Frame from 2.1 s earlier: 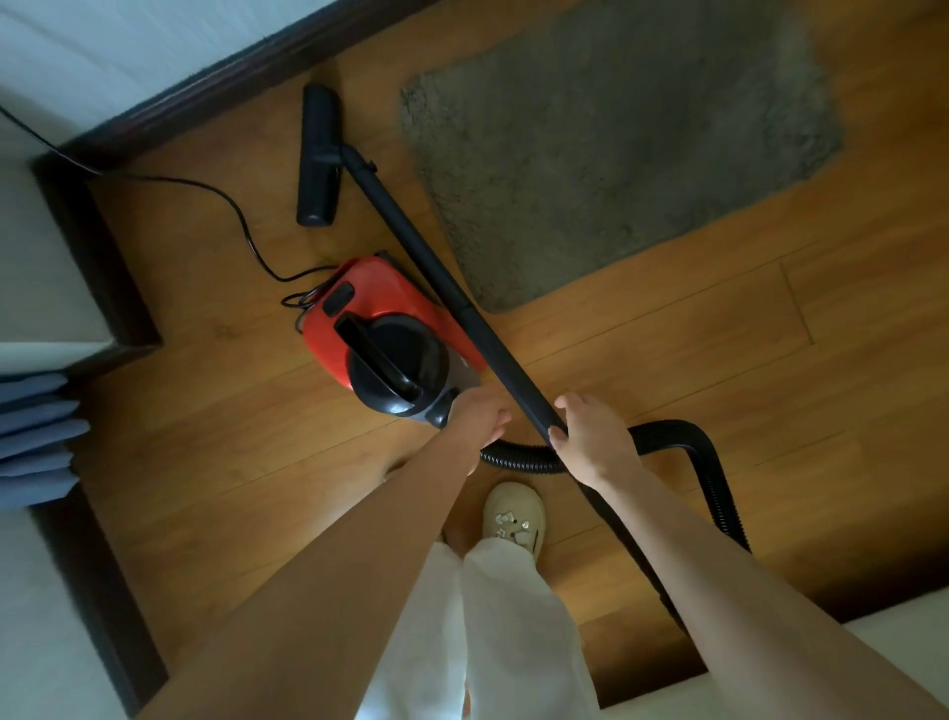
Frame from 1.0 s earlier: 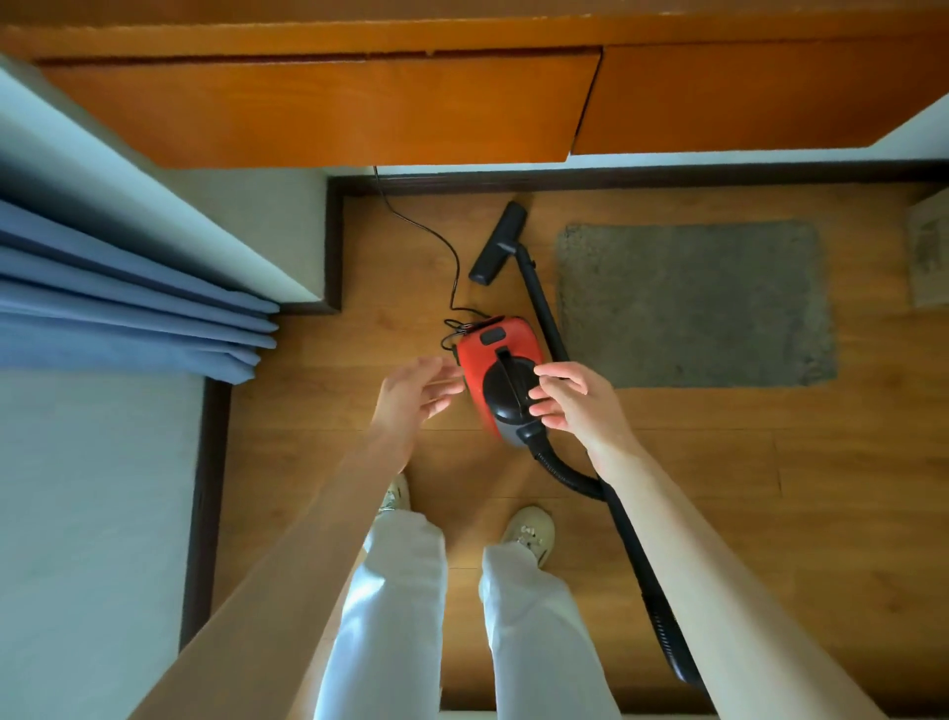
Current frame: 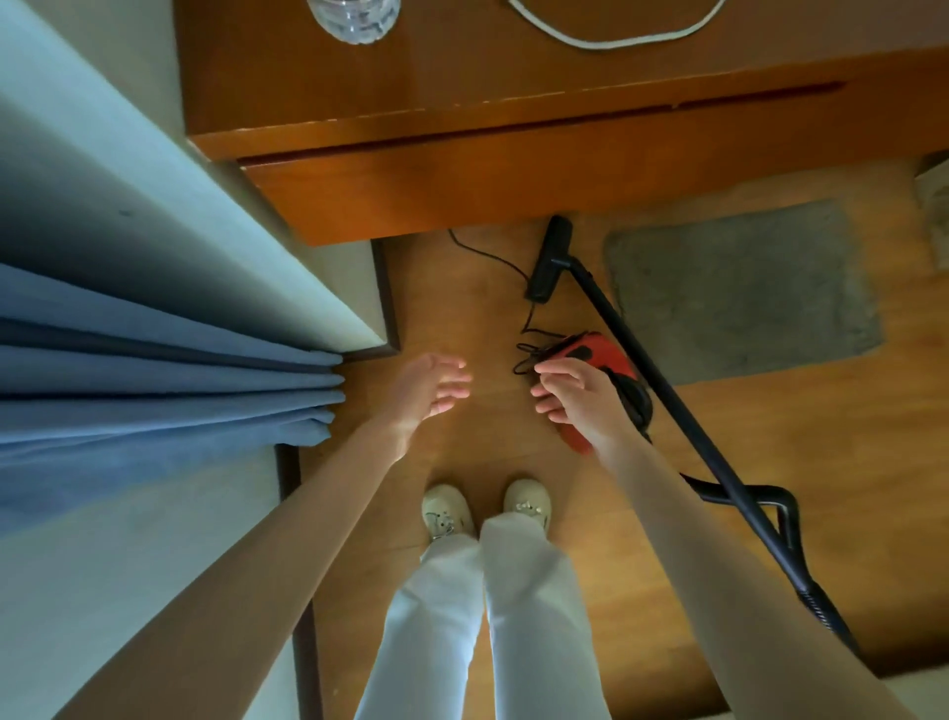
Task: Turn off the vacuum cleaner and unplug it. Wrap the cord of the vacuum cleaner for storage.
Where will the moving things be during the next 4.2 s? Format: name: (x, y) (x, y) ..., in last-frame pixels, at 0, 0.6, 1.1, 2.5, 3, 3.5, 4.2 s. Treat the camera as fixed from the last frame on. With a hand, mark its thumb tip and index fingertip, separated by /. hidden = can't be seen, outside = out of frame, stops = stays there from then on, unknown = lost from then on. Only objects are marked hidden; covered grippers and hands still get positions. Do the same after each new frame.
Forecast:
black power cord with plug: (519, 275) (519, 275) (519, 275) (450, 236) (453, 248) (465, 279) (504, 297)
left hand: (456, 366)/(471, 364) (452, 311)/(461, 309) (466, 257)/(470, 252) (436, 179)/(448, 189) (440, 196)/(456, 201) (459, 233)/(471, 238) (500, 311)/(507, 305)
right hand: (546, 372)/(531, 366) (499, 317)/(496, 308) (479, 265)/(477, 255) (435, 154)/(428, 163) (437, 181)/(434, 196) (455, 215)/(450, 228) (538, 265)/(528, 270)

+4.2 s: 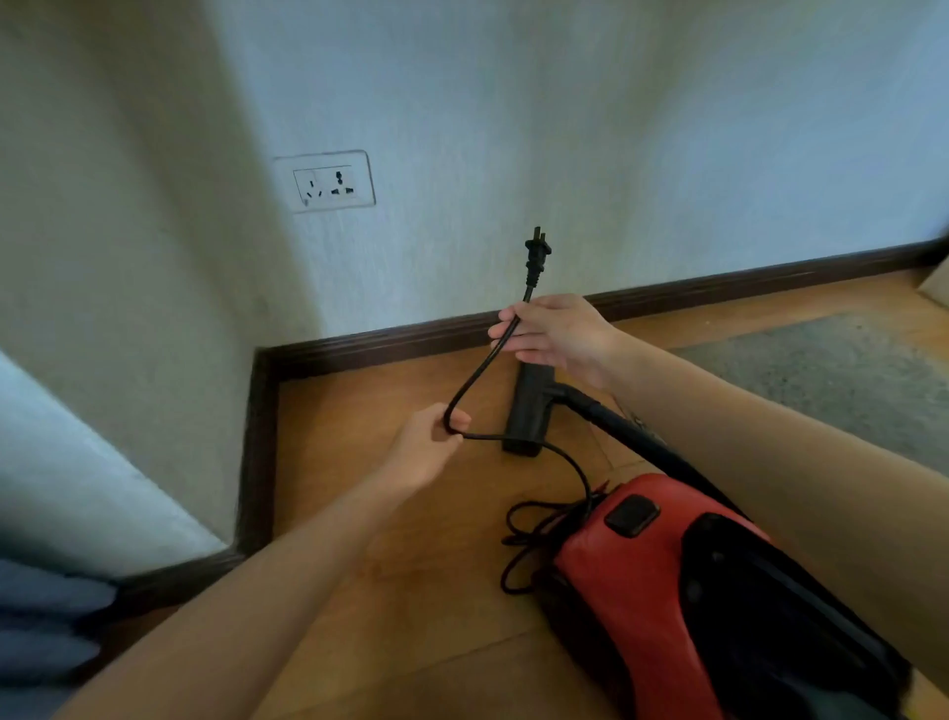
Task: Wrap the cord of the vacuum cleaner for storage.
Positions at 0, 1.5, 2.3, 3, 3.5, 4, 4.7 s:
black power cord with plug: (467, 430) (540, 463) (531, 470) (545, 465) (562, 496) (559, 505) (558, 515)
left hand: (459, 437)/(470, 424) (486, 475)/(502, 473) (487, 485)/(507, 480) (496, 467)/(506, 446) (554, 535)/(561, 499) (545, 542)/(555, 512) (542, 524)/(556, 510)
right hand: (515, 303)/(497, 317) (600, 474)/(589, 471) (571, 448)/(571, 447) (568, 425)/(560, 429) (588, 473)/(593, 474) (592, 487)/(588, 496) (586, 491)/(585, 496)

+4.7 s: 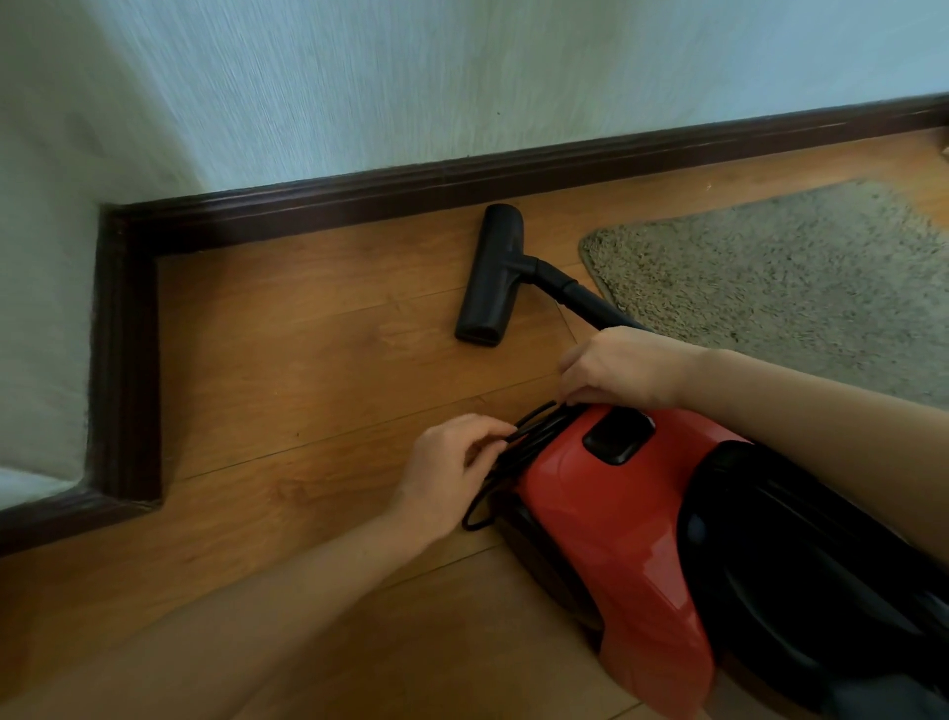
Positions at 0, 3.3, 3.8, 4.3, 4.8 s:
left hand: (501, 440)/(518, 422) (532, 435)/(519, 408) (479, 376)/(501, 377) (585, 276)/(610, 299) unknown
right hand: (557, 398)/(555, 403) (548, 396)/(542, 389) (547, 334)/(531, 341) (728, 264)/(698, 263) unknown

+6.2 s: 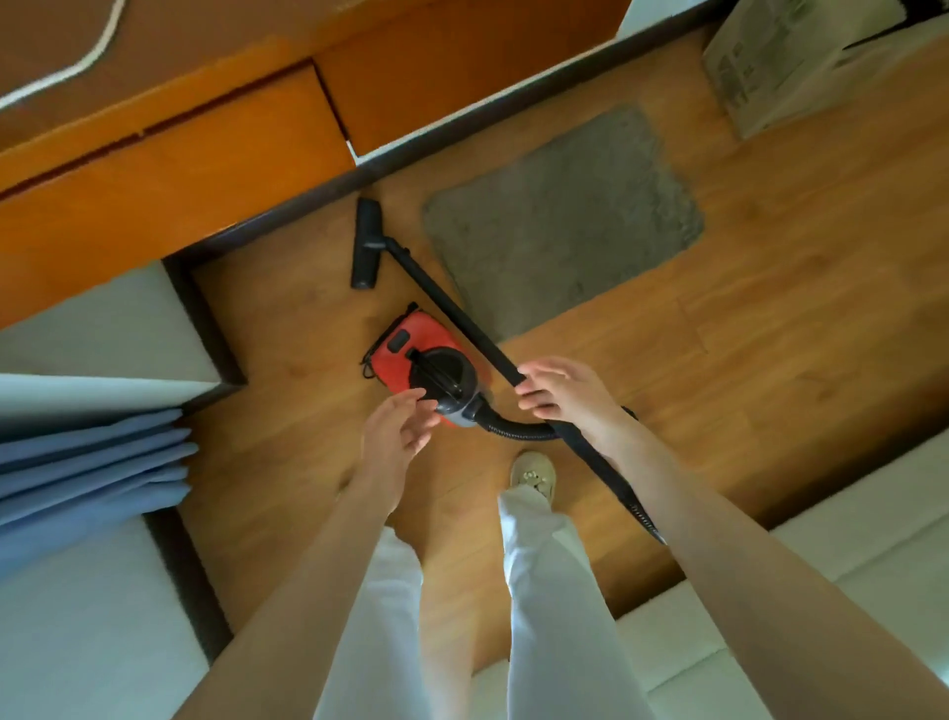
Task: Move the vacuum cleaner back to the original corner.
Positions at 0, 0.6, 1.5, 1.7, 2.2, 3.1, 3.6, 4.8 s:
black vacuum wand with floor nozzle: (482, 344) (482, 344) (489, 350) (489, 351) (481, 343) (486, 375) (444, 419) (185, 689)
left hand: (414, 406)/(427, 395) (439, 407)/(445, 402) (444, 370)/(445, 373) (443, 365)/(442, 365) (440, 360)/(442, 367) (433, 408)/(432, 412) (383, 487)/(381, 500) outside
right hand: (533, 372)/(515, 368) (534, 375)/(526, 369) (507, 392)/(516, 357) (509, 390)/(514, 371) (508, 387)/(514, 385) (548, 424)/(555, 416) (553, 466)/(554, 447) (330, 618)/(306, 578)

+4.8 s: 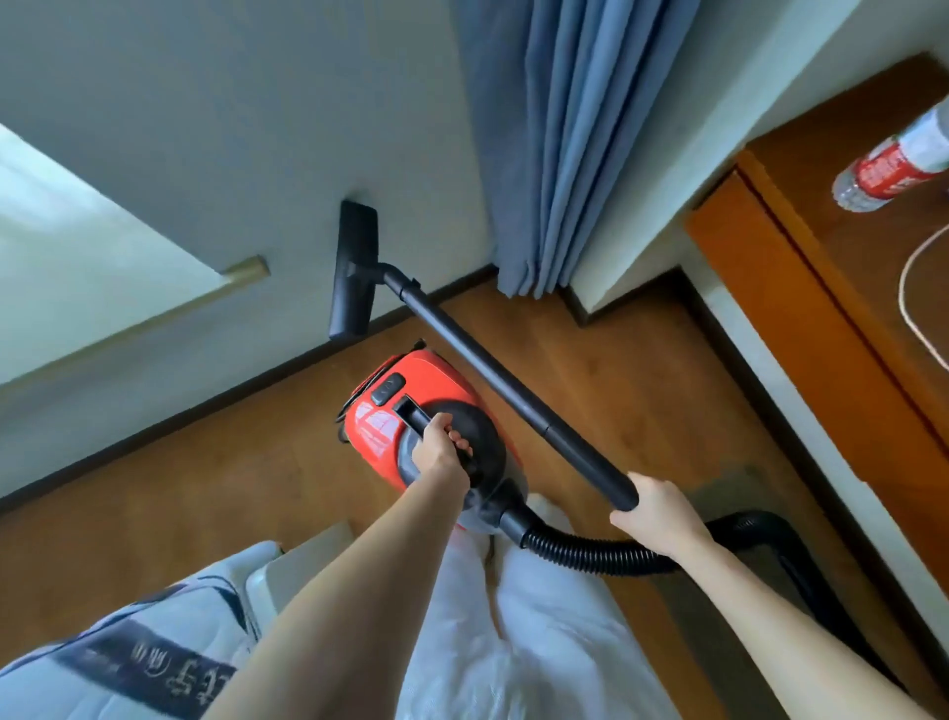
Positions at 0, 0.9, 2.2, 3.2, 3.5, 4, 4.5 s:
black vacuum wand with floor nozzle: (512, 390) (440, 429) outside outside outside outside outside
left hand: (454, 421)/(453, 429) (412, 478)/(409, 488) outside outside outside outside outside
right hand: (613, 512)/(615, 484) (583, 481)/(579, 469) (138, 488)/(133, 466) outside outside outside outside

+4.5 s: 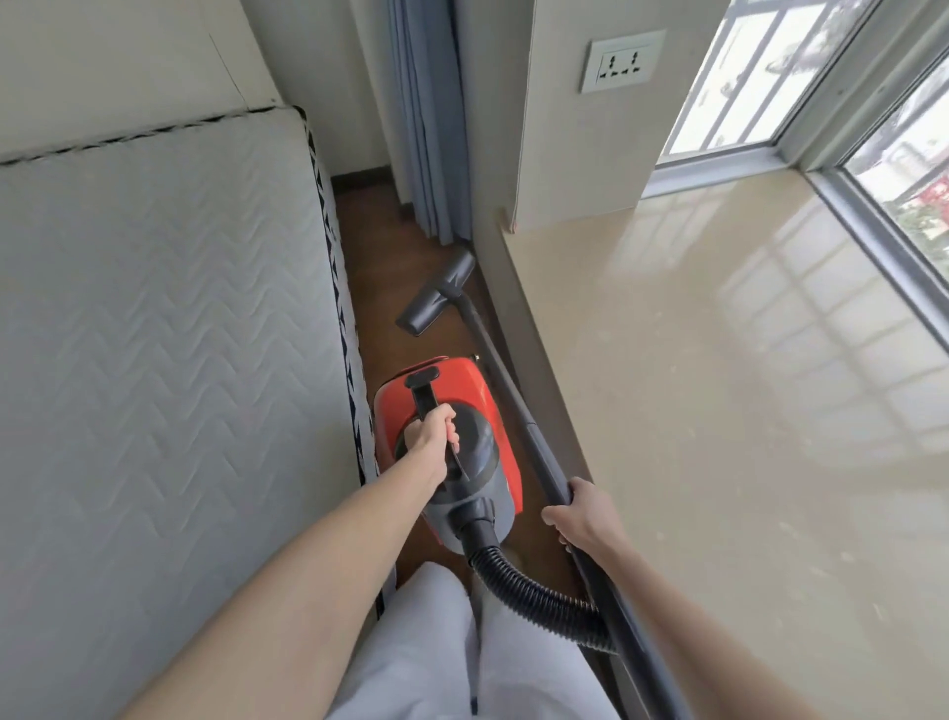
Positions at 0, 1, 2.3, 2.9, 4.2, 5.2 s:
black vacuum wand with floor nozzle: (531, 430) (459, 278) (443, 279) (448, 276) (456, 296) (454, 298)
left hand: (456, 419)/(450, 426) (400, 265)/(394, 262) (409, 267)/(406, 263) (415, 268)/(413, 264) (432, 286)/(427, 284) (423, 282)/(423, 286)
right hand: (548, 516)/(558, 505) (463, 332)/(474, 326) (442, 311)/(450, 313) (450, 304)/(455, 303) (452, 320)/(463, 314) (454, 315)/(461, 311)

